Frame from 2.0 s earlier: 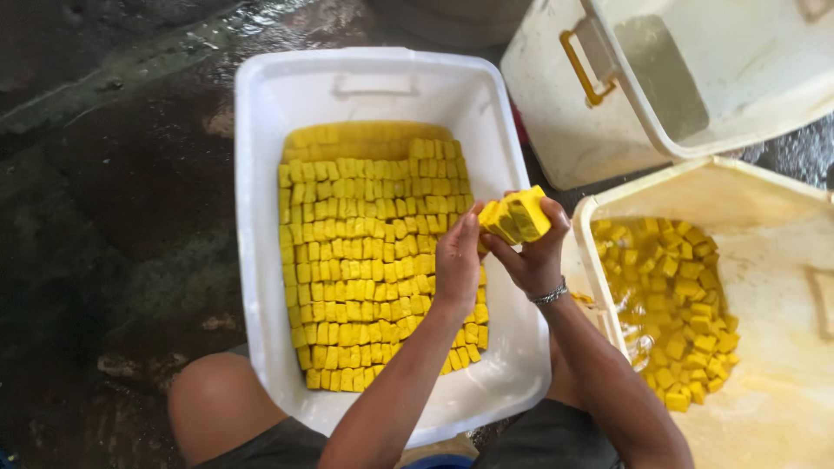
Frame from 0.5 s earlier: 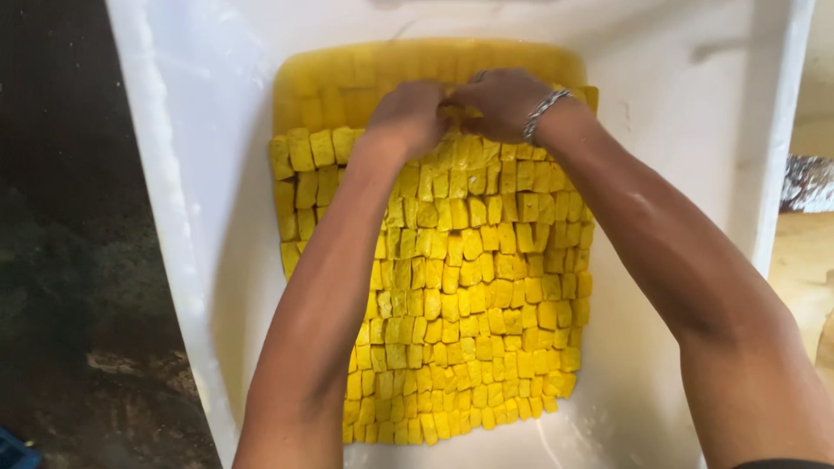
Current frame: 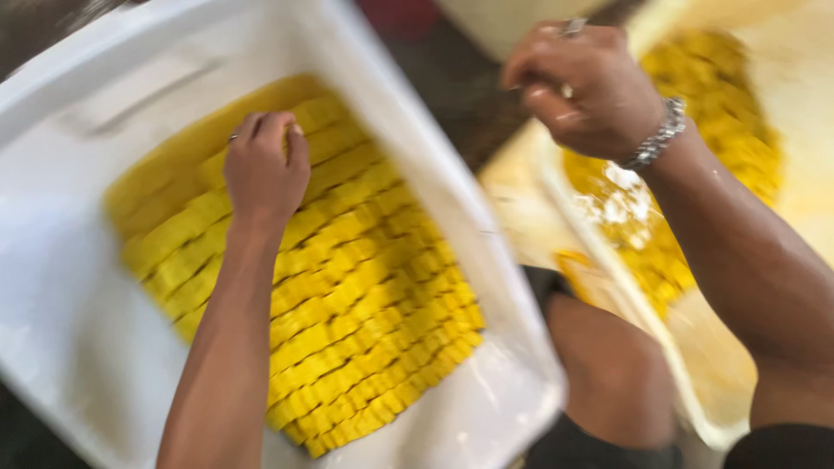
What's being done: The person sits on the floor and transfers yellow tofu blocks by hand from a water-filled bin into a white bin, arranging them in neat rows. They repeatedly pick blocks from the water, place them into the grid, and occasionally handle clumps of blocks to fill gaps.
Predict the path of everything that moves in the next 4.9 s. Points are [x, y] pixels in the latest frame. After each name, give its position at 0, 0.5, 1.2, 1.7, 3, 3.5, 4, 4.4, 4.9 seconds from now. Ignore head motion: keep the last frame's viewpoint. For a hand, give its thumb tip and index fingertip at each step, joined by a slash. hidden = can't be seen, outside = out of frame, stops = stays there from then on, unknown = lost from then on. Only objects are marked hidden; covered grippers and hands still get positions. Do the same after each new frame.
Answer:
bunch of yellow tofu blocks: hidden hidden hidden hidden [620, 161] [579, 172] [576, 181] [576, 181] [551, 160]
left hand: [297, 124]/[294, 114] [536, 99]/[530, 46] [532, 90]/[514, 65] [535, 92]/[517, 52] [538, 95]/[521, 72] [543, 95]/[523, 61] [546, 92]/[526, 68] stops
right hand: [540, 91]/[522, 84] [644, 212]/[637, 207] [551, 226]/[558, 210] [518, 265]/[515, 257] [603, 163]/[631, 153] [562, 183]/[587, 160] [562, 192]/[595, 168] [561, 184]/[598, 164] [528, 179]/[566, 146]

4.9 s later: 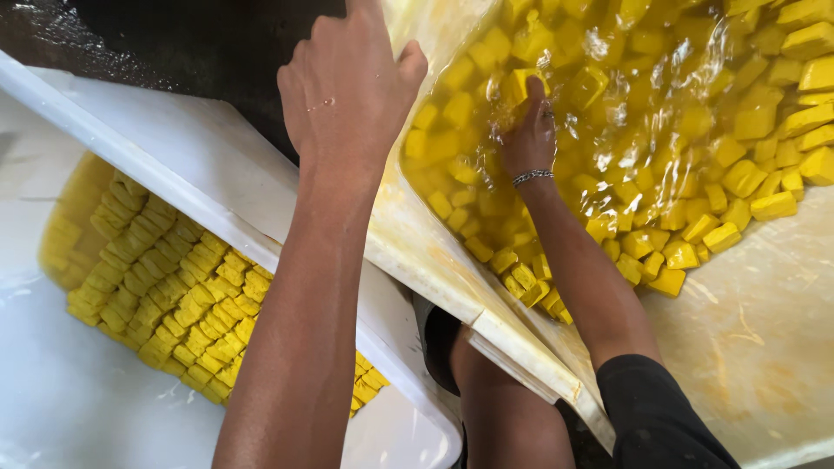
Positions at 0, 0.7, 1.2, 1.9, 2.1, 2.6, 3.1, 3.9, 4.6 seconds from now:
bunch of yellow tofu blocks: [521, 91] [537, 83] [477, 87] [512, 75] [543, 18] [170, 386] [202, 442] [183, 298] [153, 184]
left hand: [405, 48]/[362, 25] [408, 46]/[371, 40] [408, 44]/[371, 33] [416, 41]/outside [402, 1]/outside [126, 396]/[138, 332] [161, 449]/[166, 398] [161, 337]/[159, 307] outside/[137, 403]
right hand: [496, 122]/[537, 68] [507, 101]/[560, 50] [442, 111]/[497, 65] [485, 100]/[558, 39] [488, 96]/outside [205, 414]/[161, 414] [245, 437]/outside [212, 317]/[181, 237] [177, 180]/[146, 193]

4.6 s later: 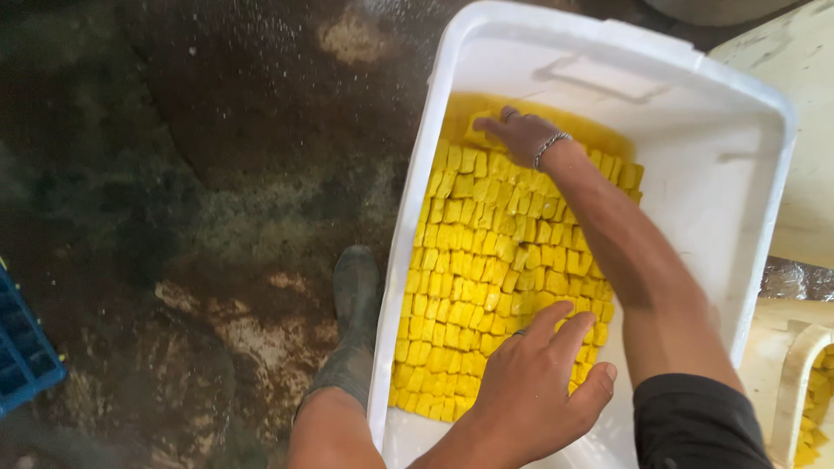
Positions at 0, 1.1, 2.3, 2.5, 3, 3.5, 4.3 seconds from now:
left hand: [606, 375]/[584, 318] [604, 336]/[601, 308] [735, 332]/[772, 304] [734, 332]/[771, 305] [738, 335]/[775, 309] [740, 331]/[769, 308] [736, 330]/[766, 307]
right hand: [507, 149]/[471, 123] outside [686, 285]/[703, 289] [667, 271]/[676, 271] [660, 276]/[683, 288] [695, 329]/[725, 329] [642, 324]/[656, 317]

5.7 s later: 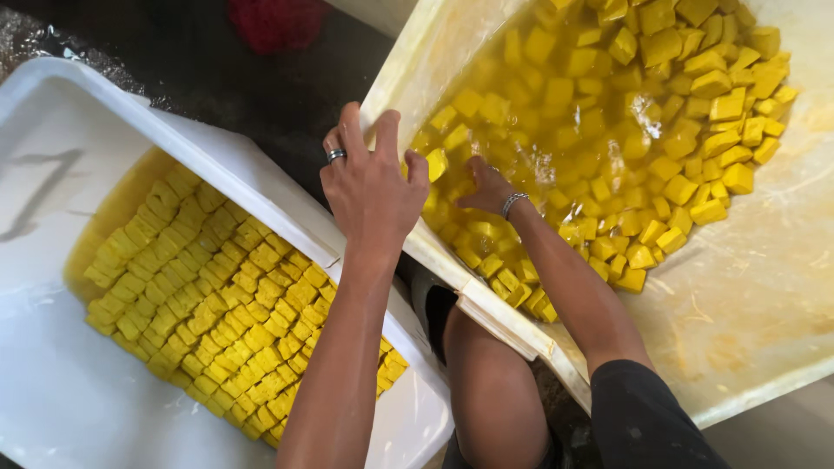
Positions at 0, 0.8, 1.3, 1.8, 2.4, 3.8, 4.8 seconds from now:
bunch of yellow tofu blocks: hidden [465, 179] [431, 168] [443, 151] hidden [202, 359] [151, 242]
left hand: [407, 156]/[390, 118] [405, 158]/[391, 120] [406, 156]/[394, 120] [409, 151]/[393, 117] [405, 153]/[391, 121] [175, 382]/[195, 322] [185, 450]/[186, 390]
right hand: [449, 200]/[461, 163] [457, 187]/[465, 161] [420, 179]/[425, 140] [424, 163]/[440, 129] [396, 194]/[414, 153] [230, 389]/[182, 368] [164, 259]/[133, 254]

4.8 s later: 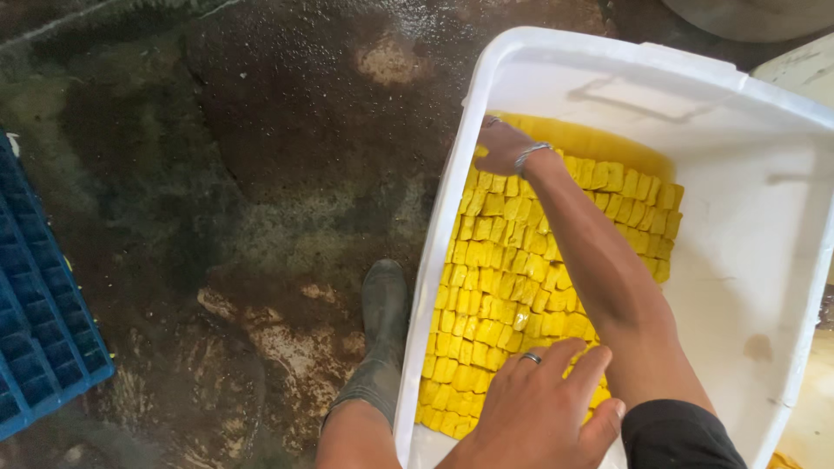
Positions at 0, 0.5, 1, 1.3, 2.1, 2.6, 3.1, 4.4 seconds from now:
bunch of yellow tofu blocks: hidden hidden hidden hidden hidden [650, 371] [637, 357] [632, 331]
left hand: [613, 417]/[600, 354] [602, 382]/[590, 340] [601, 354]/[595, 331] outside [804, 398]/[804, 389] [808, 400]/[808, 392] [811, 401]/[811, 395] [795, 396]/[781, 384]
right hand: [471, 164]/[457, 133] [451, 149]/[458, 148] outside outside [648, 402]/[660, 395] [638, 377]/[657, 367] [630, 364]/[648, 351] [620, 346]/[634, 325]

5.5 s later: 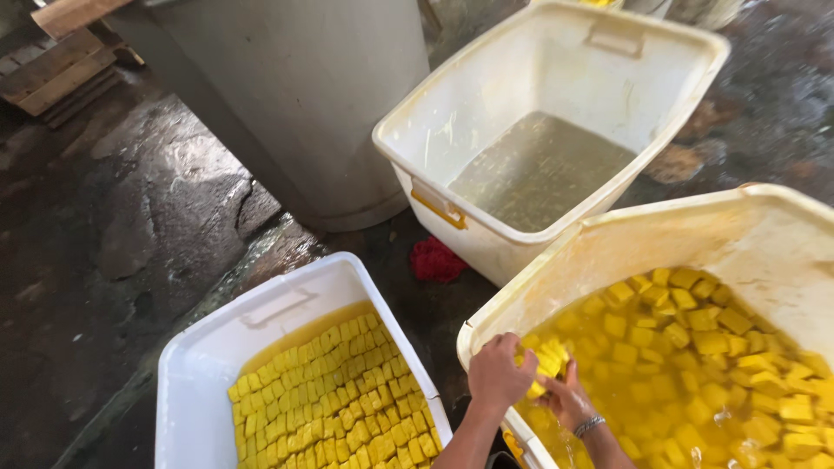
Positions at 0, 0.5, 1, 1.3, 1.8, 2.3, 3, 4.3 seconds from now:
bunch of yellow tofu blocks: [543, 363] [380, 372] outside outside outside outside outside [364, 315]
left hand: [528, 353]/[517, 347] [328, 376]/[358, 354] outside/[235, 448] outside/[249, 466] outside/[298, 466] outside outside [351, 314]/[354, 306]
right hand: [535, 373]/[560, 346] [382, 404]/[390, 349] outside outside outside/[324, 462] outside/[379, 422] outside/[354, 449] [378, 316]/[360, 315]

